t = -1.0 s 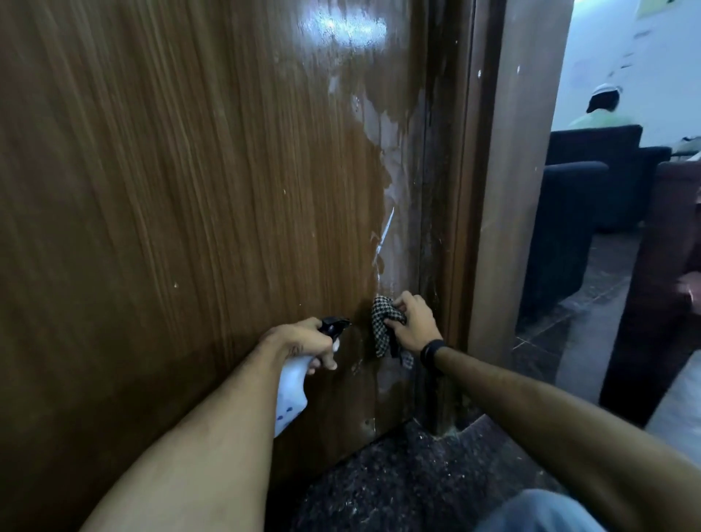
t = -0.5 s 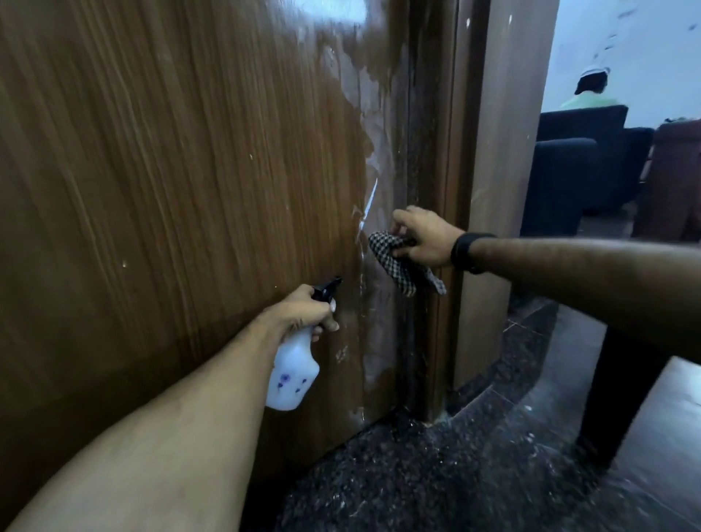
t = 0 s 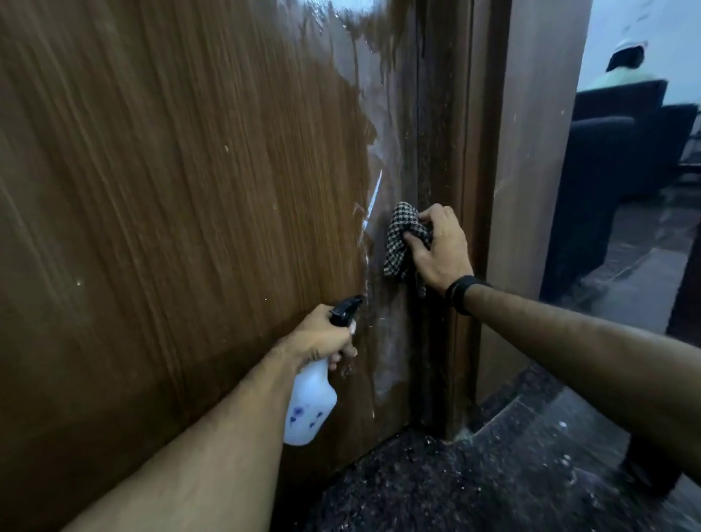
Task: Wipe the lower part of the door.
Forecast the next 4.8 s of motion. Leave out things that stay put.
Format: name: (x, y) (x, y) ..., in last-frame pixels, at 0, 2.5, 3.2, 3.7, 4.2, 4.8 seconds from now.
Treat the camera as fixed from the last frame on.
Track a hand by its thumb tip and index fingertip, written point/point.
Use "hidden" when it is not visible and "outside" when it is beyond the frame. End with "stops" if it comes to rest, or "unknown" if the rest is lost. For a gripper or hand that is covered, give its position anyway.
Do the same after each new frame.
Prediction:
white spray bottle with purple flowers: (313, 389) (271, 428) (275, 428) (299, 428) stops
black and white checkered cloth: (402, 236) (357, 332) (387, 319) (380, 382) (377, 365) (393, 348)
left hand: (347, 347)/(352, 335) (316, 406)/(325, 386) (317, 411)/(325, 390) (339, 414)/(347, 393) stops
right hand: (411, 235)/(419, 223) (368, 344)/(360, 323) (404, 332)/(396, 307) (400, 389)/(382, 372) (398, 379)/(386, 356) (407, 358)/(406, 338)

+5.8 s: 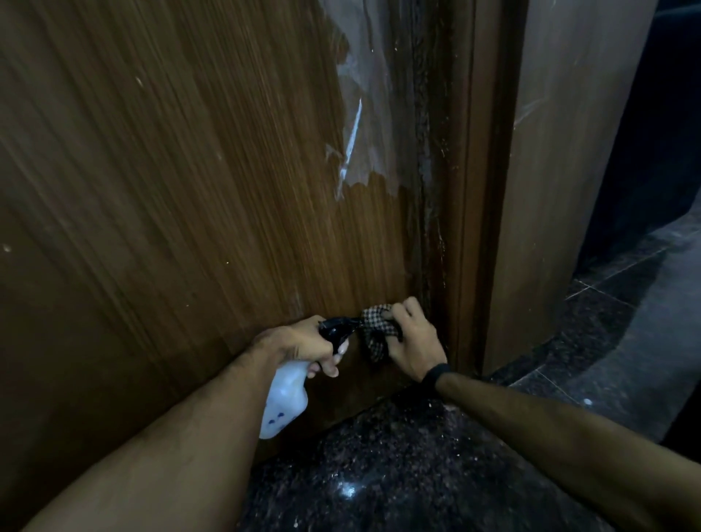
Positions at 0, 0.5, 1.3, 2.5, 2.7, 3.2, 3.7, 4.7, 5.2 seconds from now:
white spray bottle with purple flowers: (289, 389) (300, 369) (318, 338) (315, 262) (313, 262) (288, 253) (295, 249) (323, 250) (318, 254)
black and white checkered cloth: (377, 328) (390, 310) (391, 263) (380, 152) (377, 122) (345, 191) (345, 142) (383, 78) (386, 187)
left hand: (332, 373)/(341, 354) (345, 343)/(348, 326) (360, 304)/(367, 284) (348, 195)/(342, 176) (347, 195)/(344, 171) (324, 186)/(320, 160) (332, 183)/(329, 157) (371, 189)/(366, 161) (367, 192)/(366, 166)
right hand: (393, 337)/(388, 320) (403, 317)/(403, 303) (399, 283)/(397, 259) (398, 165)/(399, 129) (393, 138)/(396, 97) (366, 209)/(354, 175) (340, 175)/(347, 138) (400, 115)/(393, 77) (391, 217)/(392, 189)

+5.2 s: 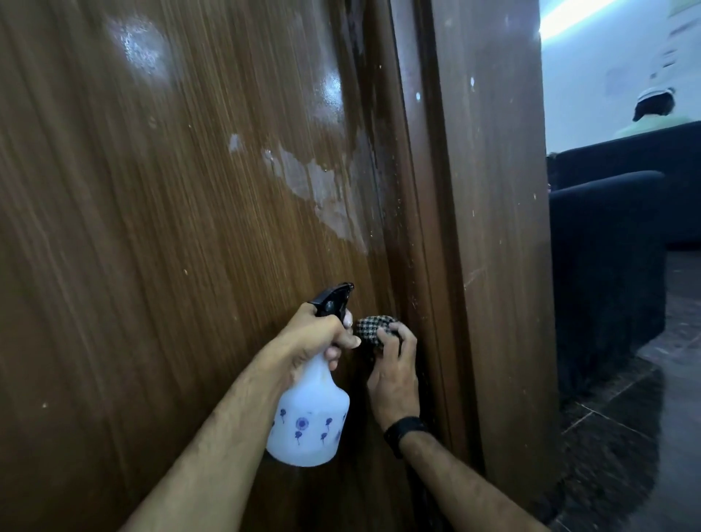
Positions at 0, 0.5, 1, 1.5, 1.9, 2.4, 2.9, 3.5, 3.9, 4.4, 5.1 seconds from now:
white spray bottle with purple flowers: (311, 401) (309, 411) (311, 432) (309, 445) (302, 447) (302, 448) (300, 433) (289, 341) (283, 322) (234, 306) (183, 288)
black and white checkered cloth: (372, 330) (366, 289) (382, 378) (380, 371) (373, 334) (390, 414) (376, 333) (355, 233) (349, 220) (278, 172) (214, 94)
left hand: (353, 344)/(351, 325) (351, 355)/(350, 336) (358, 381)/(357, 363) (353, 397)/(353, 377) (349, 399)/(347, 378) (351, 403)/(350, 383) (341, 380)/(341, 360) (312, 270)/(313, 252) (309, 257)/(308, 237) (250, 234)/(245, 211) (197, 207)/(185, 184)
right hand: (379, 356)/(378, 332) (373, 311)/(372, 292) (397, 401)/(390, 375) (395, 391)/(387, 366) (382, 354)/(380, 335) (405, 431)/(399, 405) (396, 349)/(394, 327) (364, 241)/(368, 220) (357, 227)/(360, 206) (296, 187)/(288, 158) (183, 126)/(180, 78)

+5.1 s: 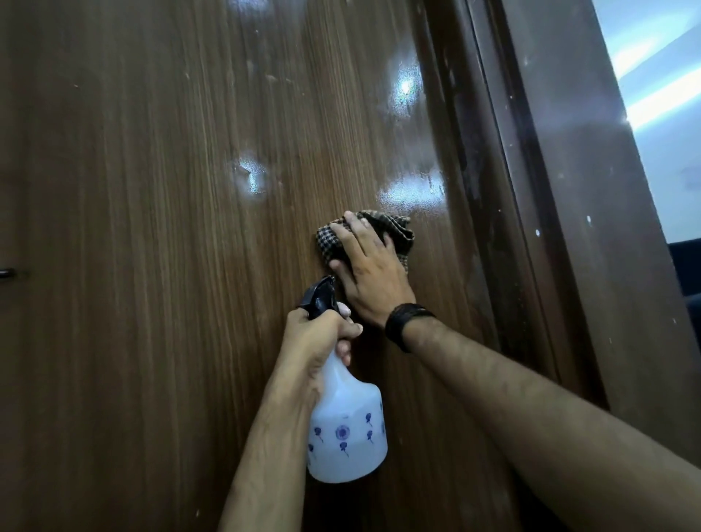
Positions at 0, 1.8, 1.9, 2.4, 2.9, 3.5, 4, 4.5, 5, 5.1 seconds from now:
white spray bottle with purple flowers: (342, 408) (452, 427) (450, 431) (430, 440) (422, 464) outside outside outside outside outside
black and white checkered cloth: (364, 237) (456, 256) (448, 229) (471, 332) (463, 301) (499, 472) outside outside outside outside
left hand: (354, 331)/(351, 314) (462, 360)/(465, 337) (459, 364)/(461, 342) (445, 374)/(445, 355) (455, 411)/(457, 389) outside outside outside outside outside
right hand: (338, 261)/(339, 226) (459, 273)/(461, 251) (455, 243)/(457, 219) (474, 353)/(475, 325) (472, 322)/(472, 300) (525, 508)/(509, 476) outside outside outside outside

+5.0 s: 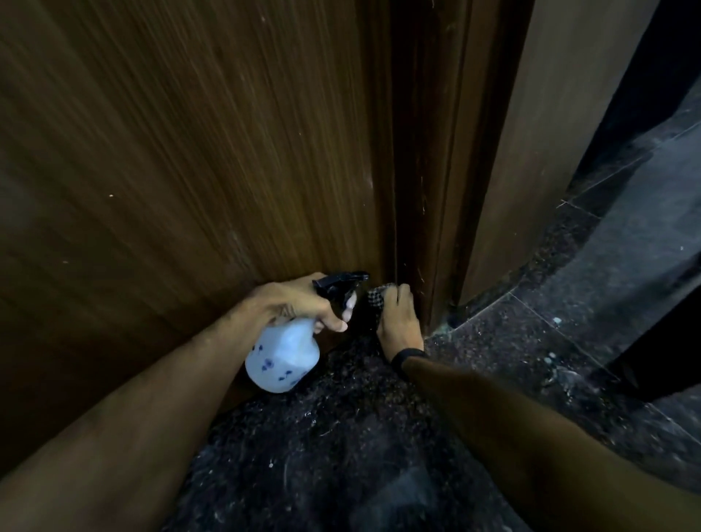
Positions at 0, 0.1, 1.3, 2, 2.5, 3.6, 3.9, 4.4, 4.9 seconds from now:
white spray bottle with purple flowers: (288, 347) (289, 350) (181, 432) (114, 531) outside outside outside outside outside
black and white checkered cloth: (376, 302) (377, 309) (188, 241) (57, 289) (145, 389) (80, 442) (128, 453) (33, 502) (200, 415)
left hand: (339, 329)/(351, 311) (341, 334)/(353, 316) (197, 360)/(183, 345) (117, 453)/(91, 451) outside outside outside outside outside
right hand: (389, 315)/(384, 299) (391, 325)/(386, 304) (205, 252)/(169, 255) (98, 301)/(40, 276) (111, 433)/(113, 422) (31, 502)/(22, 497) (90, 509)/(103, 490) outside (169, 451)/(167, 447)

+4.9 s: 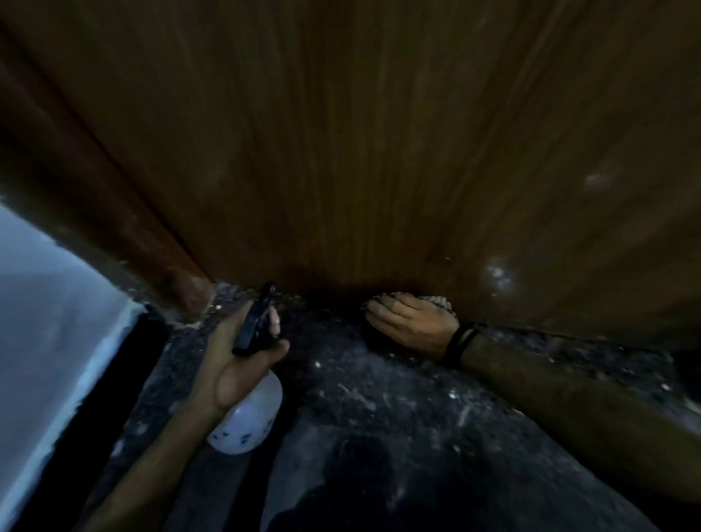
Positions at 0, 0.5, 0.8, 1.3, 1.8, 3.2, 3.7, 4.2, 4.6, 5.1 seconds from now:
white spray bottle with purple flowers: (249, 397) (329, 400) (390, 406) (450, 422) (514, 413) (403, 317) (190, 102) hidden hidden hidden
black and white checkered cloth: (422, 304) (452, 314) (575, 329) (529, 323) (692, 326) outside hidden hidden hidden hidden
left hand: (288, 344)/(280, 323) (368, 353)/(369, 340) (438, 368)/(437, 352) (496, 385)/(499, 371) (563, 388)/(578, 376) (484, 210)/(506, 172) unknown
right hand: (384, 314)/(373, 306) (448, 345)/(472, 317) (552, 343)/(592, 338) (517, 352)/(540, 329) (677, 341)/outside (616, 74)/outside unknown

